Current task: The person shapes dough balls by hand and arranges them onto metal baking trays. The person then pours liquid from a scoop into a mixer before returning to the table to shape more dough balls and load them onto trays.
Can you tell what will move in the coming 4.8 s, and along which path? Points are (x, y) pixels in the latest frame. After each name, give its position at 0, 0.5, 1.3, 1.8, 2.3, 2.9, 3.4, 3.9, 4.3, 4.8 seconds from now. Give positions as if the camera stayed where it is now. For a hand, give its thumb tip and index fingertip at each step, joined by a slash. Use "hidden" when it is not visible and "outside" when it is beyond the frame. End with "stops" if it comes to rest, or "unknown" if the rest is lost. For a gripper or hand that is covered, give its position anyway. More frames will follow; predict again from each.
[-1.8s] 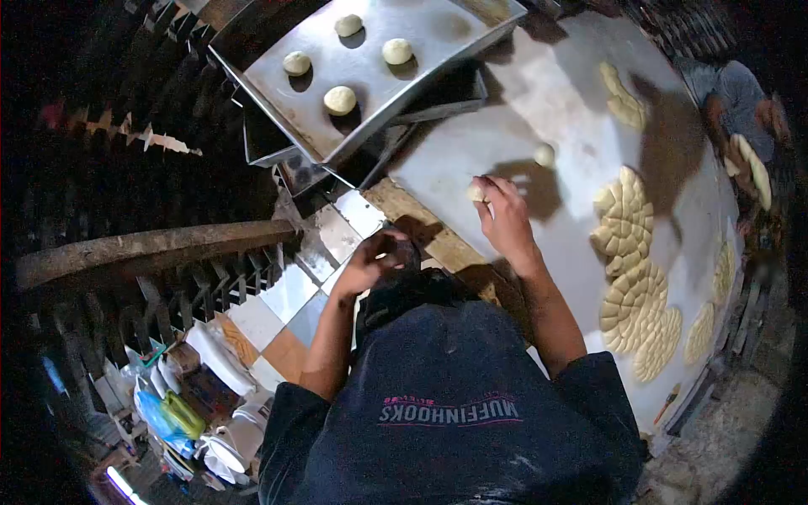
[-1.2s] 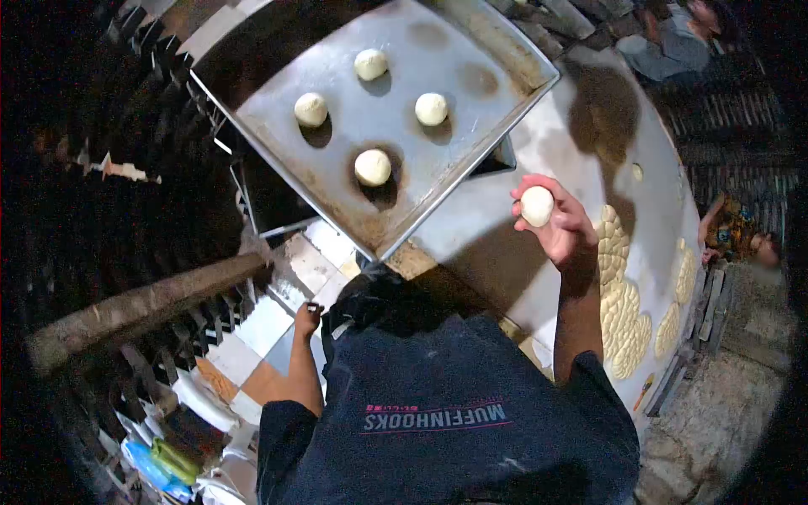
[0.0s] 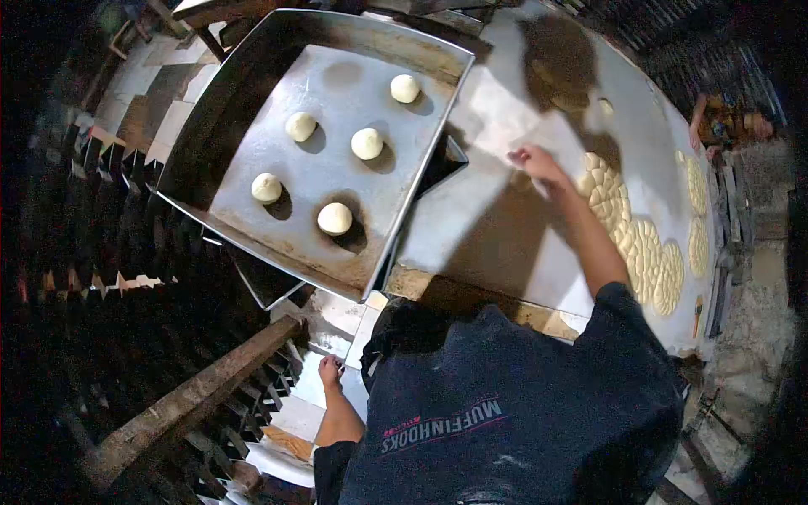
round dough ball: (520, 182) (565, 284) (558, 285) (564, 276) (555, 281) (468, 260) (453, 197) (332, 72) stops
left hand: (331, 350)/(332, 350) (365, 354)/(366, 351) (421, 330)/(420, 330) (523, 294)/(522, 287) (561, 280)/(553, 267) (377, 330)/(370, 327) (334, 329)/(330, 328) (361, 366)/(361, 366) (378, 362)/(372, 352) (606, 181)/(601, 168)
right hand: (513, 152)/(513, 151) (559, 274)/(562, 272) (554, 275)/(553, 273) (566, 282)/(571, 254) (573, 295)/(577, 267) (469, 267)/(458, 252) (473, 194)/(439, 165) (334, 87)/(326, 63) (468, 74)/(464, 54) (598, 292)/(598, 289)

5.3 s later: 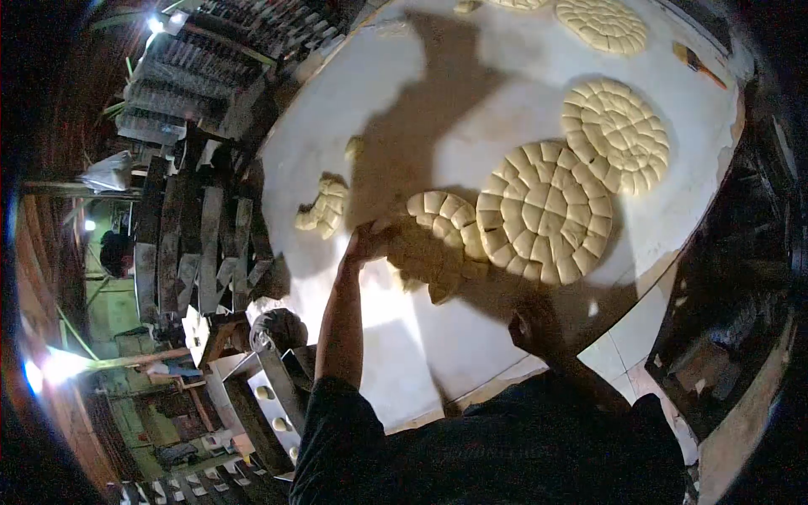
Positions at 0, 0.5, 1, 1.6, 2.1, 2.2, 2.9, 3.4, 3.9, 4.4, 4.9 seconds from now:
round dough ball: hidden hidden (426, 411) (469, 341) (472, 351) (494, 353) (446, 339) (434, 345) (398, 399) (415, 388) (411, 363)
round dough ball: hidden (351, 318) (397, 416) (412, 346) (429, 334) (444, 362) (383, 339) (385, 338) (342, 343) (352, 333) (352, 333)
left hand: (394, 225)/(390, 215) (352, 307)/(350, 306) (398, 406)/(390, 403) (417, 333)/(410, 328) (426, 329)/(423, 317) (441, 350)/(435, 337) (391, 329)/(387, 323) (394, 329)/(390, 320) (344, 325)/(336, 316) (404, 421)/(396, 411) (384, 441)/(375, 436)
right hand: (515, 318)/(515, 307) (511, 324)/(515, 319) (431, 400)/(434, 382) (457, 348)/(456, 334) (463, 356)/(461, 344) (486, 360)/(485, 352) (440, 346)/(442, 341) (430, 343)/(426, 339) (399, 395)/(399, 384) (416, 376)/(412, 374) (408, 352)/(405, 348)

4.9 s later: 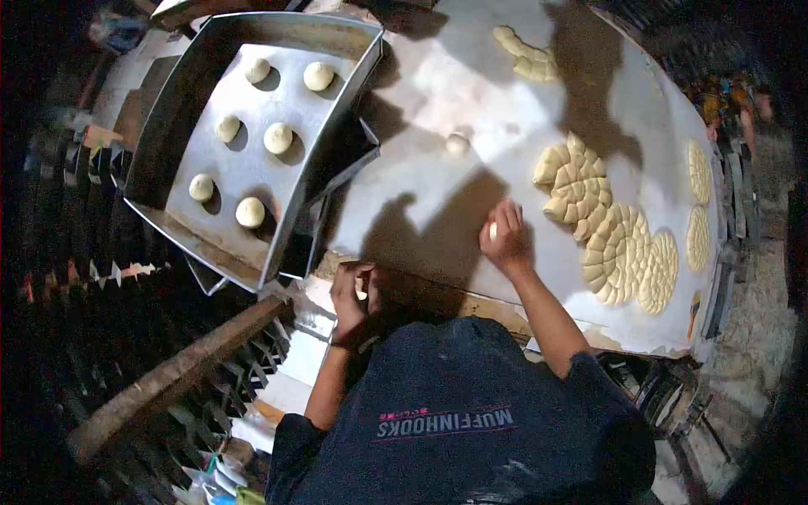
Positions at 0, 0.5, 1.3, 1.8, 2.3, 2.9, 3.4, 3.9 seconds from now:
round dough ball: (495, 231) (507, 268) (477, 251) (408, 258) (404, 198) (433, 154) (203, 108) (197, 114)
left hand: (369, 276)/(367, 262) (384, 313)/(383, 305) (484, 258)/(482, 238) (368, 304)/(362, 291) (293, 309)/(289, 304) (204, 260)/(190, 253) (206, 268)/(195, 261) (207, 268)/(198, 262)
right hand: (489, 218)/(493, 212) (500, 264)/(497, 259) (512, 270)/(511, 238) (417, 262)/(403, 245) (405, 211)/(395, 192) (428, 165)/(426, 131) (192, 121)/(196, 102) (227, 21)/(224, 0)

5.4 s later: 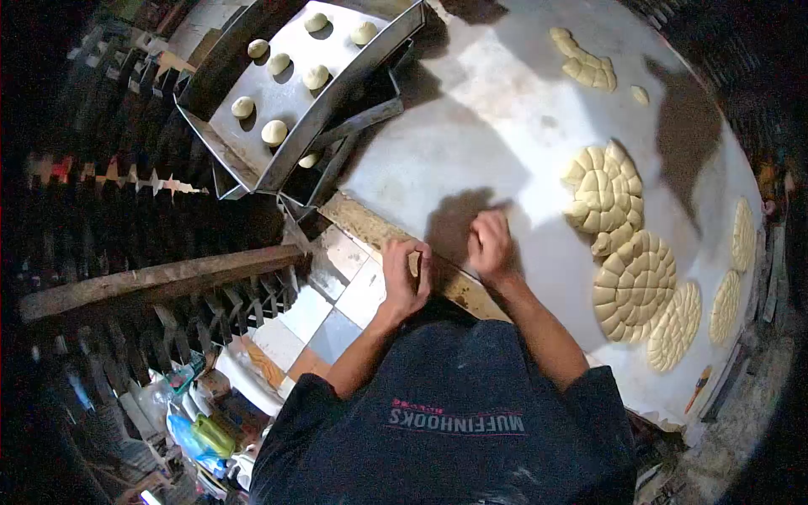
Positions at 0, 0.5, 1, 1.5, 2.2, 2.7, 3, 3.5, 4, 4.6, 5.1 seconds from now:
round dough ball: (487, 235) (507, 256) (445, 241) (392, 204) (390, 144) (381, 143) (366, 134) (258, 23) (286, 12) stops
left hand: (423, 250)/(422, 245) (494, 245)/(498, 228) (452, 237)/(453, 217) (329, 270)/(327, 262) (241, 219)/(234, 219) (219, 174)/(210, 177) (223, 173)/(214, 174) (219, 176)/(214, 177) (219, 176)/(216, 179) (174, 234)/(166, 223) (578, 163)/(570, 146)
right hand: (480, 225)/(481, 224) (514, 267)/(526, 239) (448, 257)/(451, 226) (399, 211)/(386, 196) (390, 155)/(381, 141) (383, 147)/(381, 136) (370, 128)/(372, 111) (255, 38)/(260, 19) (294, 17)/outside (596, 133)/(597, 132) (578, 286)/(583, 283)

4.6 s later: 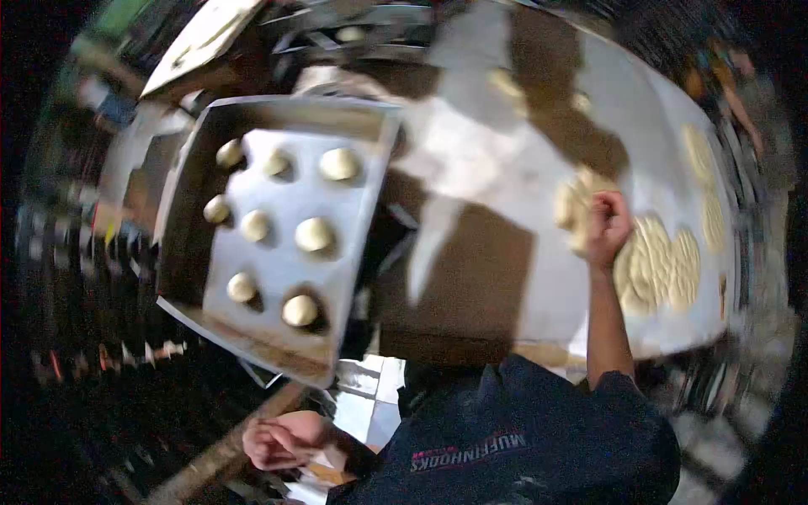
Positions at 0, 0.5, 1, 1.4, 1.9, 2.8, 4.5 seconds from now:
round dough ball: hidden hidden (521, 247) (544, 325) (598, 339) (590, 316) (542, 317)
round dough ball: hidden (547, 200) (496, 234) (515, 323) (485, 291) (506, 290) (487, 211)
left hand: (262, 453)/(249, 449) (561, 199)/(549, 185) (523, 233)/(499, 226) (531, 326)/(527, 316) (505, 297)/(502, 280) (530, 299)/(534, 286) (474, 221)/(493, 214)
right hand: (595, 196)/(595, 193) (602, 299)/(605, 295) (603, 294)/(607, 292) (546, 322)/(552, 314) (592, 326)/(598, 321) (583, 318)/(587, 313) (536, 317)/(542, 306)

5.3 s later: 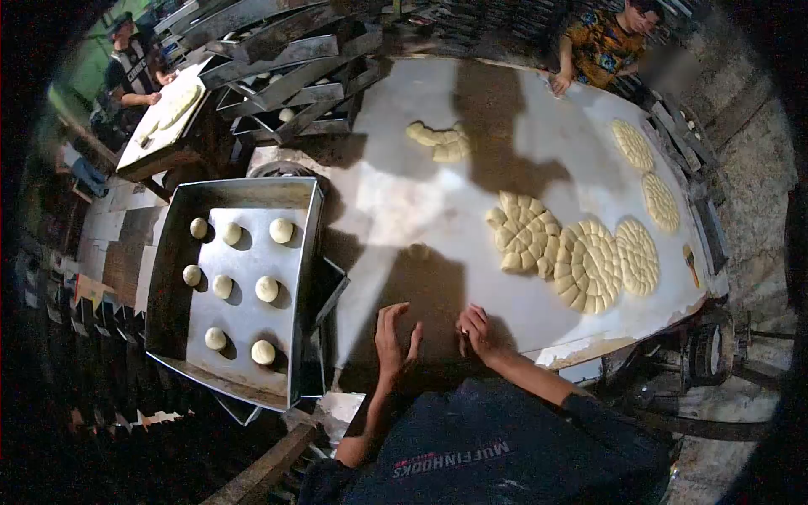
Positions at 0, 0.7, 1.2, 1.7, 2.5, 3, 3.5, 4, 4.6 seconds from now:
round dough ball: (467, 328) (502, 326) (484, 312) (455, 266) (423, 146) (404, 84) (218, 326) (177, 326) (177, 326)
left hand: (416, 321)/(404, 302) (433, 349)/(425, 343) (479, 325)/(463, 305) (461, 261)/(455, 254) (360, 313)/(340, 301) (367, 318)/(341, 300) (347, 411)/(343, 392) (288, 461)/(283, 461) (351, 466)/(352, 467)
right hand: (468, 316)/(471, 316) (497, 324)/(491, 319) (502, 323)/(490, 291) (466, 279)/(461, 249) (428, 94)/(427, 82) (405, 92)/(399, 74) (227, 342)/(202, 314) (197, 325)/(169, 306) (107, 331)/(83, 295)

